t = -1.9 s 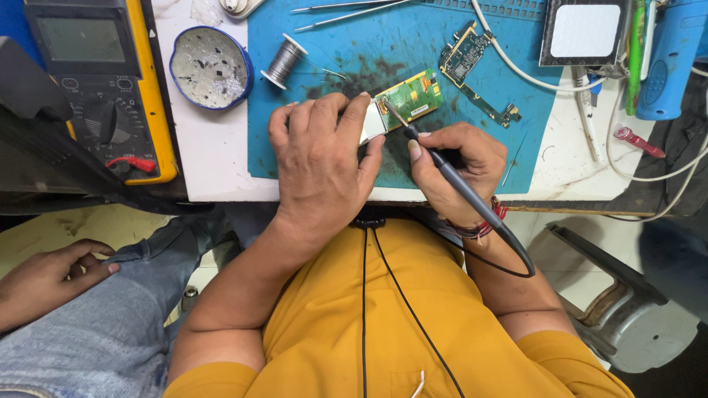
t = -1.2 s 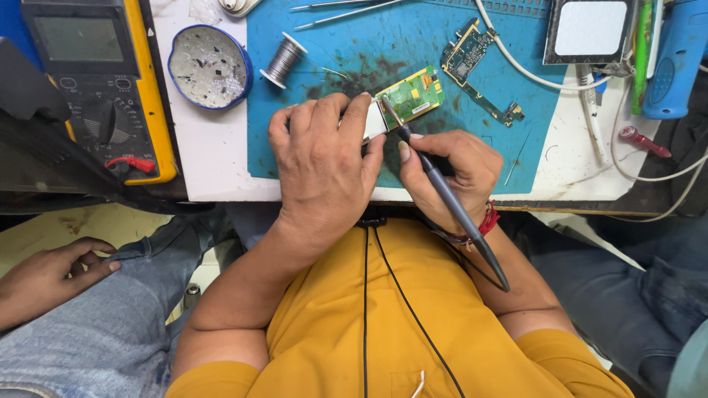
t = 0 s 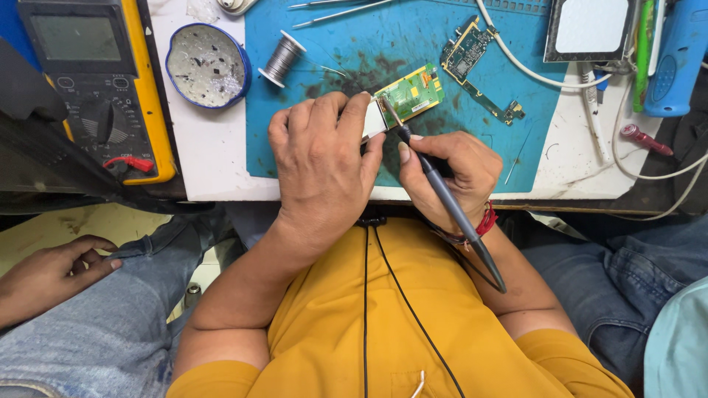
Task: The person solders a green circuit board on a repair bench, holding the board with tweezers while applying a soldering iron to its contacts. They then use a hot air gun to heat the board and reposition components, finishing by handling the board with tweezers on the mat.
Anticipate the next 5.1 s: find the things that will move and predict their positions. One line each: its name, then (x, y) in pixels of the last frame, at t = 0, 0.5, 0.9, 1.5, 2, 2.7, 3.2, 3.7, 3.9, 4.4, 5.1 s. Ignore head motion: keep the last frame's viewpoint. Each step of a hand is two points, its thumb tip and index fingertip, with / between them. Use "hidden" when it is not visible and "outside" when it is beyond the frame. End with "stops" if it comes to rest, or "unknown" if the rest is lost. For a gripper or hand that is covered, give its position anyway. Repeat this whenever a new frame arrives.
grey soldering iron: (440, 186) (438, 191) (436, 192) (437, 196) (436, 196) (434, 196) (428, 195) (433, 178) (445, 191) stops
green circuit board with white keypad: (400, 99) (399, 104) (397, 106) (397, 106) (395, 105) (392, 108) (379, 113) (379, 113) (386, 117) (392, 122) (395, 124)
small phone LCD screen: (373, 118) (372, 123) (370, 125) (370, 126) (368, 125) (365, 130) (313, 119) (281, 110) (289, 114) stops
left hand: (380, 142)/(365, 93) (378, 147)/(364, 100) (377, 148)/(363, 101) (378, 147)/(364, 103) (377, 147)/(362, 103) (374, 148)/(354, 105) (333, 132)/(301, 92) (369, 152)/(353, 109) (374, 156)/(359, 112) (380, 157)/(367, 120) (384, 158)/(369, 125)
right hand: (407, 147)/(418, 141) (405, 153)/(415, 148) (406, 154)/(415, 149) (405, 157)/(415, 153) (405, 158)/(415, 153) (403, 160)/(414, 155) (398, 156)/(407, 153) (404, 150)/(417, 143) (407, 155)/(418, 151) stops

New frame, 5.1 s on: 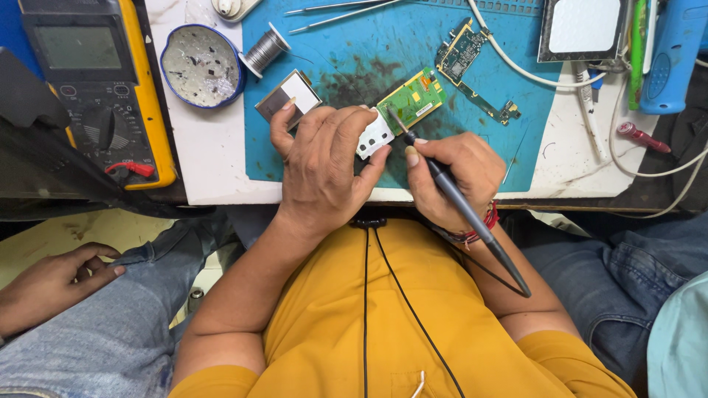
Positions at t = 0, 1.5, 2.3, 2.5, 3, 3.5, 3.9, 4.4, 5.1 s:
grey soldering iron: (447, 186) (443, 189) (416, 127) (412, 138) (426, 138) (416, 139) (418, 139) (422, 139) (430, 139)
green circuit board with white keypad: (397, 112) (392, 113) (382, 110) (376, 112) (389, 109) (383, 105) (382, 105) (387, 102) (389, 102)
small phone LCD screen: (289, 99) (289, 99) (276, 94) (255, 85) (254, 83) (252, 80) stops
metal tweezers: (347, 10) (347, 10) (347, 10) (347, 10) (347, 10) outside (213, 68) (119, 69) (101, 79)
left hand: (386, 149)/(370, 112) (380, 151)/(364, 120) (296, 117)/(268, 91) (273, 111)/(256, 90) (319, 83)/(326, 46) (309, 28)/(314, 15) (218, 71)/(208, 50) (155, 62)/(137, 53) (142, 72)/(114, 64)
right hand: (411, 150)/(422, 145) (408, 153)/(420, 150) (369, 146)/(402, 86) (396, 140)/(388, 95) (402, 135)/(407, 103) (391, 131)/(400, 103) (389, 132)/(403, 102) (393, 129)/(406, 100) (395, 134)/(421, 98)

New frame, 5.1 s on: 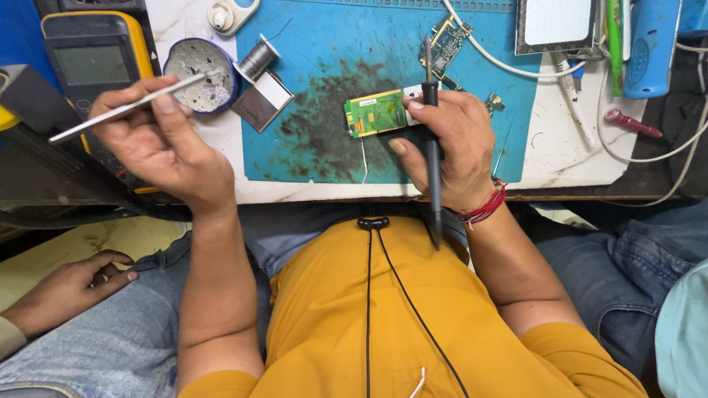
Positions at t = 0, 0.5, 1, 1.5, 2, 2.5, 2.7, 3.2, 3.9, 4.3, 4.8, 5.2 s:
grey soldering iron: (433, 144) (450, 181) (445, 183) (443, 182) (443, 181) (441, 186) (443, 187) (441, 184) (438, 175) (419, 121) stops
green circuit board with white keypad: (392, 111) (400, 109) (402, 109) (402, 107) (402, 106) (402, 106) (402, 106) (398, 103) (396, 98) (386, 89) stops
metal tweezers: (131, 107) (312, 129) (313, 126) (314, 125) (314, 124) (314, 124) (315, 125) (308, 121) (279, 63) (260, 83) (276, 66) (273, 68)
left hand: (164, 97)/(139, 92) (334, 127)/(319, 118) (339, 125)/(324, 116) (340, 124)/(327, 115) (341, 124)/(328, 114) (340, 124)/(327, 115) (340, 124)/(329, 114) (335, 121)/(321, 111) (315, 79)/(296, 60) (302, 96)/(285, 76) (320, 83)/(308, 67) (320, 84)/(308, 72)
right hand: (400, 141)/(422, 106) (410, 154)/(420, 142) (405, 154)/(412, 148) (403, 151)/(410, 147) (402, 150)/(408, 147) (402, 153)/(408, 150) (403, 154)/(410, 154) (402, 150)/(407, 147) (404, 137)/(410, 121) (395, 111)/(397, 78) stops

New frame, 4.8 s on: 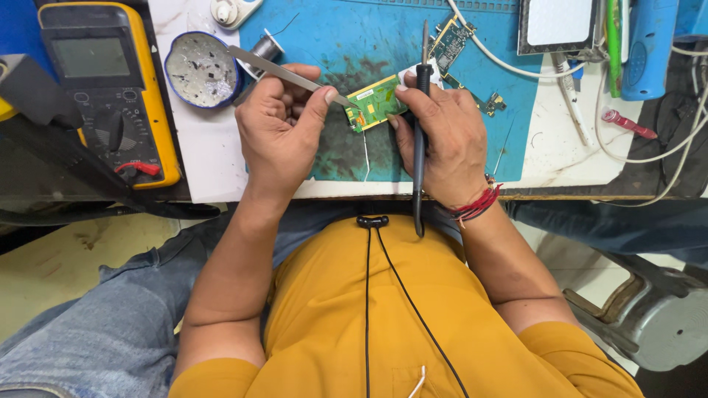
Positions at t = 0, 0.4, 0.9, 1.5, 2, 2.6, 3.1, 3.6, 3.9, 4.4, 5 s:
grey soldering iron: (420, 127) (421, 128) (421, 129) (437, 136) (426, 188) (421, 192) (417, 193) stops
metal tweezers: (290, 76) (287, 79) (291, 81) (293, 86) (295, 89) (295, 90) stops
left hand: (328, 91)/(317, 76) (328, 93)/(317, 80) (331, 95)/(320, 84) (334, 95)/(322, 87) stops
right hand: (397, 116)/(401, 88) (398, 118)/(402, 88) (397, 118)/(401, 88) (404, 131)/(433, 89) (390, 154)/(404, 150) (387, 159)/(398, 154) (385, 161)/(393, 156) stops

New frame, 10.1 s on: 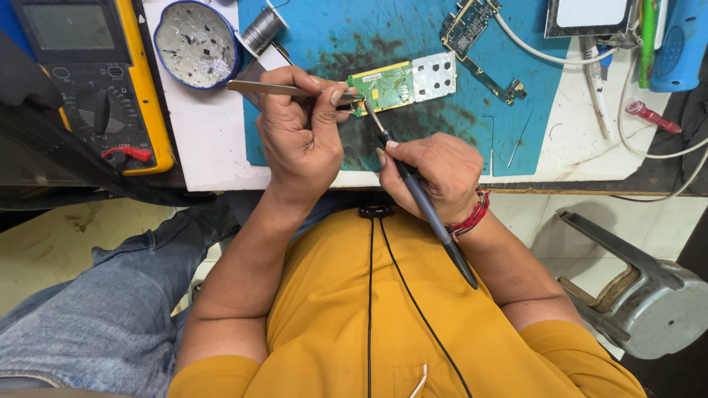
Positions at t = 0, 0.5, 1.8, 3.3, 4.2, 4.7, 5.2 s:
grey soldering iron: (415, 188) (413, 186) (410, 181) (488, 132) (304, 31) (396, 13) outside
green circuit board with white keypad: (403, 84) (400, 83) (397, 80) (395, 80) (372, 98) stops
metal tweezers: (293, 91) (290, 89) (286, 89) (282, 90) (248, 132) (234, 150) (286, 76)
left hand: (336, 88)/(316, 81) (333, 87)/(313, 80) (332, 83)/(312, 79) (327, 84)/(303, 75) (287, 121)/(260, 108) (265, 136)/(243, 130) (314, 81)/(302, 54)
right hand: (385, 154)/(394, 149) (383, 152)/(393, 147) (379, 150)/(388, 143) (504, 120)/(483, 121) (253, 4)/outside (246, 16)/(246, 14) outside

